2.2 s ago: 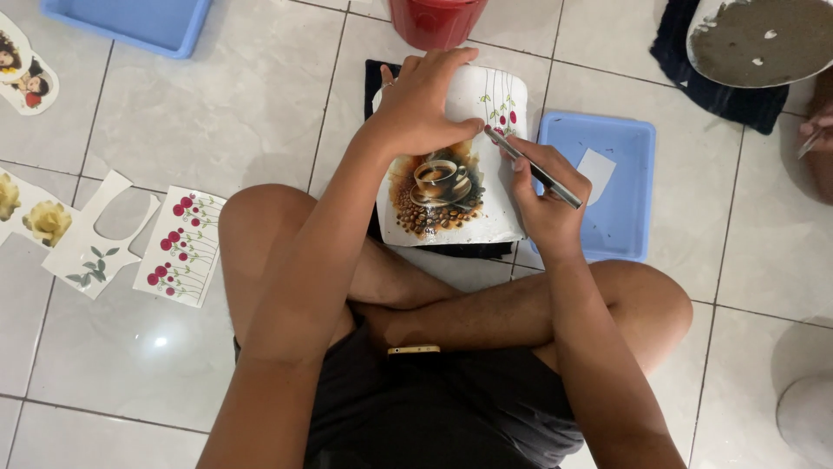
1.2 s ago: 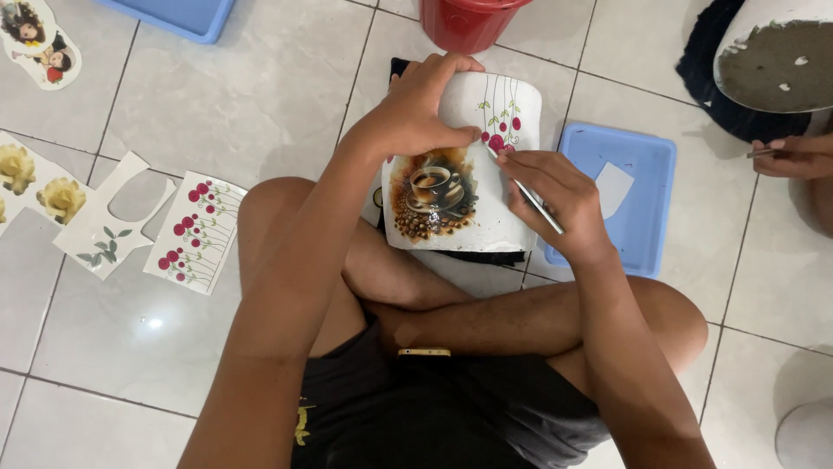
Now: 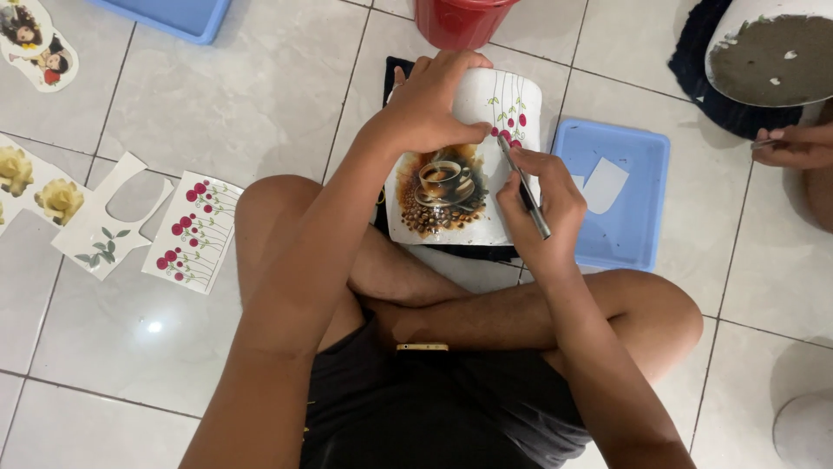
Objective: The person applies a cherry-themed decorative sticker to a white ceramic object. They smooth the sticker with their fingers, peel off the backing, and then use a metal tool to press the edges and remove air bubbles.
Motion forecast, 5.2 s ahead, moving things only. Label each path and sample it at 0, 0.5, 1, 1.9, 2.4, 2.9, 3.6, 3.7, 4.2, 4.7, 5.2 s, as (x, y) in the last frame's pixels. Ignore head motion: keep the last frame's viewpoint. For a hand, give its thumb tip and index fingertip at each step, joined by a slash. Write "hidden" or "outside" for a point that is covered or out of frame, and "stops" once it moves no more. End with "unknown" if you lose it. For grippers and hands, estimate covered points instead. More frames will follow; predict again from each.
metal craft knife: (525, 188) (530, 192) (539, 195) (560, 149) (558, 149) (560, 141) (564, 138) (562, 140) (561, 141) (557, 139) (551, 158)
left hand: (490, 133)/(487, 70) (491, 134)/(488, 73) (488, 134)/(487, 71) (487, 130)/(489, 72) (486, 129)/(488, 71) (486, 131)/(488, 73) (487, 132)/(488, 70) (485, 131)/(488, 69) (492, 111)/(491, 66) (491, 107)/(491, 67) (483, 132)/(488, 69)
right hand: (515, 176)/(513, 160) (518, 185)/(513, 165) (524, 187)/(519, 171) (536, 133)/(537, 144) (532, 135)/(536, 145) (532, 132)/(538, 141) (532, 131)/(537, 141) (532, 132)/(536, 142) (532, 133)/(536, 140) (528, 131)/(533, 139) (531, 144)/(523, 140)

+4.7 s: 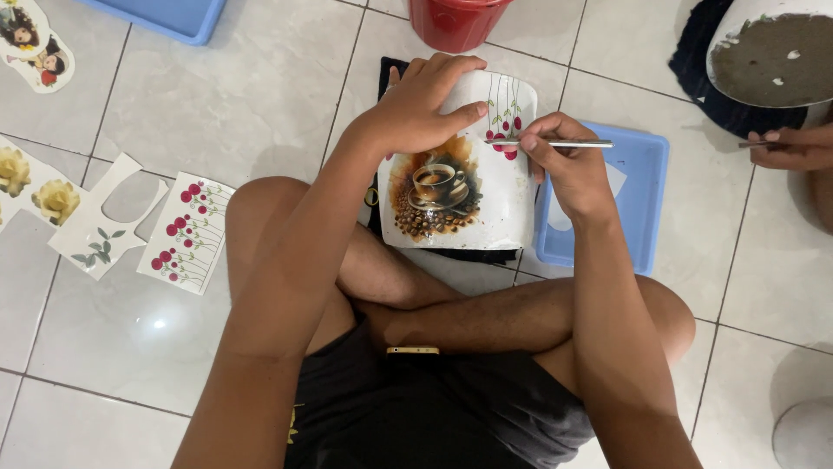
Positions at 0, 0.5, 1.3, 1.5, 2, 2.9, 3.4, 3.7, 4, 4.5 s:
metal craft knife: (552, 142) (544, 163) (535, 181) (533, 173) (554, 192) (577, 188) (588, 191) (590, 174) (565, 174) (565, 173)
left hand: (484, 110)/(485, 69) (476, 135)/(482, 71) (475, 135)/(481, 72) (471, 115)/(483, 69) (473, 112)/(483, 71) (478, 114)/(480, 73) (480, 132)/(475, 60) (492, 241)/(495, 191) (501, 236)/(500, 178) (498, 179)/(504, 134)
right hand: (522, 134)/(528, 143) (524, 148)/(516, 144) (514, 162)/(515, 159) (510, 159)/(509, 151) (527, 170)/(527, 172) (554, 173)/(537, 180) (569, 187)/(544, 191) (573, 151)/(568, 149) (548, 161)/(542, 155) (552, 159)/(549, 154)

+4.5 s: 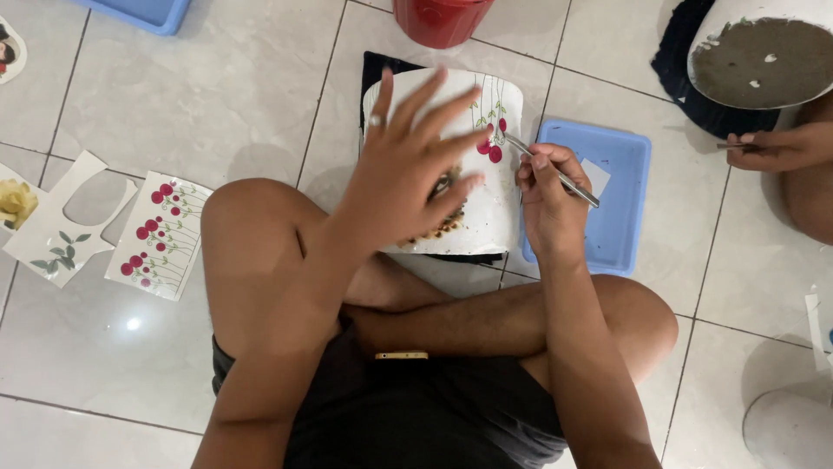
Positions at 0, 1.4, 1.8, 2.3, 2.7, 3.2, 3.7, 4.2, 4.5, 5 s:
white ceramic pot with coffee and red flower decals: (441, 160) (436, 165) (443, 174) (450, 201) (445, 231) (446, 260) (449, 254) (445, 181) (445, 174) (449, 170)
metal craft knife: (551, 171) (550, 158) (605, 168) (602, 187) (634, 219) (632, 234) (624, 228) (535, 236) (522, 222) (523, 220)
left hand: (484, 179)/(490, 133) (464, 158)/(456, 49) (493, 168)/(490, 82) (484, 202)/(499, 116) (472, 233)/(504, 153) (478, 260)/(520, 203) (479, 254)/(520, 189) (472, 171)/(497, 89) (472, 167)/(490, 82) (475, 165)/(493, 81)
right hand: (538, 157)/(534, 151) (542, 142)/(540, 157) (614, 148)/(592, 144) (619, 181)/(589, 162) (642, 217)/(631, 195) (641, 234)/(629, 213) (631, 229)/(621, 205) (533, 226)/(535, 208) (515, 207)/(511, 198) (519, 208)/(520, 199)

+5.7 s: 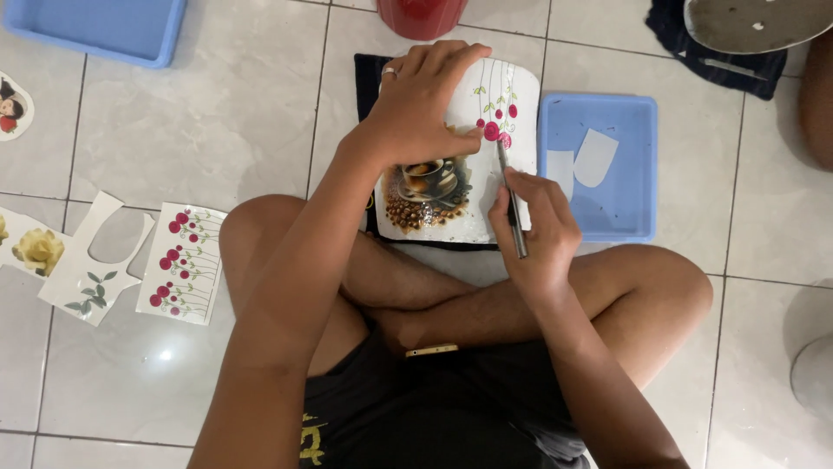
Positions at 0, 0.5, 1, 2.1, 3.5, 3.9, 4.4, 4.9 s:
white ceramic pot with coffee and red flower decals: (457, 151) (445, 150) (431, 148) (431, 148) (450, 153) (453, 154) (450, 152) (448, 150)
metal craft knife: (512, 198) (491, 203) (480, 205) (515, 160) (569, 157) (570, 150) (548, 142) (544, 143)
left hand: (479, 139)/(486, 54) (470, 129)/(464, 57) (446, 137)/(435, 55) (440, 138)/(433, 54) (471, 131)/(471, 54) (480, 136)/(480, 55) (472, 137)/(473, 50) (461, 141)/(469, 52)
right hand: (503, 191)/(507, 178) (482, 196)/(482, 183) (464, 187)/(460, 182) (505, 172)/(493, 150) (556, 146)/(539, 133) (552, 144)/(542, 140) (524, 133)/(527, 140) (517, 133)/(523, 141)

